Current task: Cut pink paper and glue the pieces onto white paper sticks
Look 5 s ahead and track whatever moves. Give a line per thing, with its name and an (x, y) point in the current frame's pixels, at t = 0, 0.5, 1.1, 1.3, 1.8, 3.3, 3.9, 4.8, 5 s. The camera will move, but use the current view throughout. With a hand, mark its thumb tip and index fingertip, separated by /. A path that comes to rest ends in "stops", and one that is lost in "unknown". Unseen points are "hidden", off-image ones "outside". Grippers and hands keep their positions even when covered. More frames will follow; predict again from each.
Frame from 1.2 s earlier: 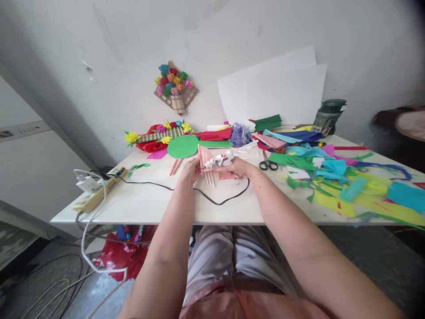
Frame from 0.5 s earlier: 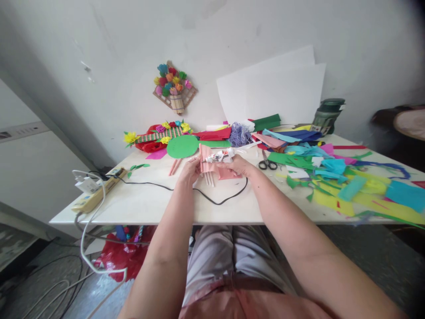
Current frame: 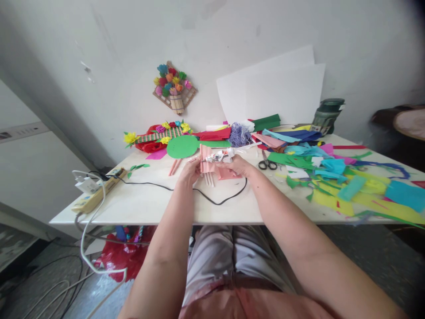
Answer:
white hot glue gun: (221, 156) (220, 158) (223, 155) (227, 151) (242, 143) (234, 157) stops
right hand: (217, 166)/(224, 166) (216, 169)/(225, 169) (217, 166)/(223, 165) (219, 160)/(225, 160) (235, 149)/(241, 150) (236, 160)/(232, 156) (219, 162)/(214, 157) (203, 177)/(210, 177) (203, 176)/(211, 175)

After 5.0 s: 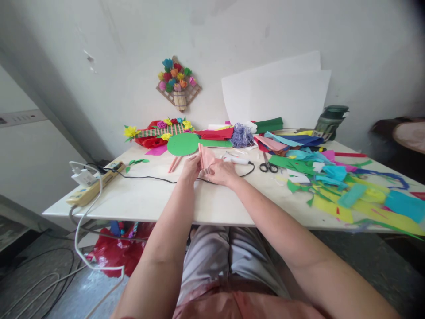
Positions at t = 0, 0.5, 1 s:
right hand: (204, 175)/(211, 174) (208, 171)/(208, 174) (206, 170)/(205, 166)

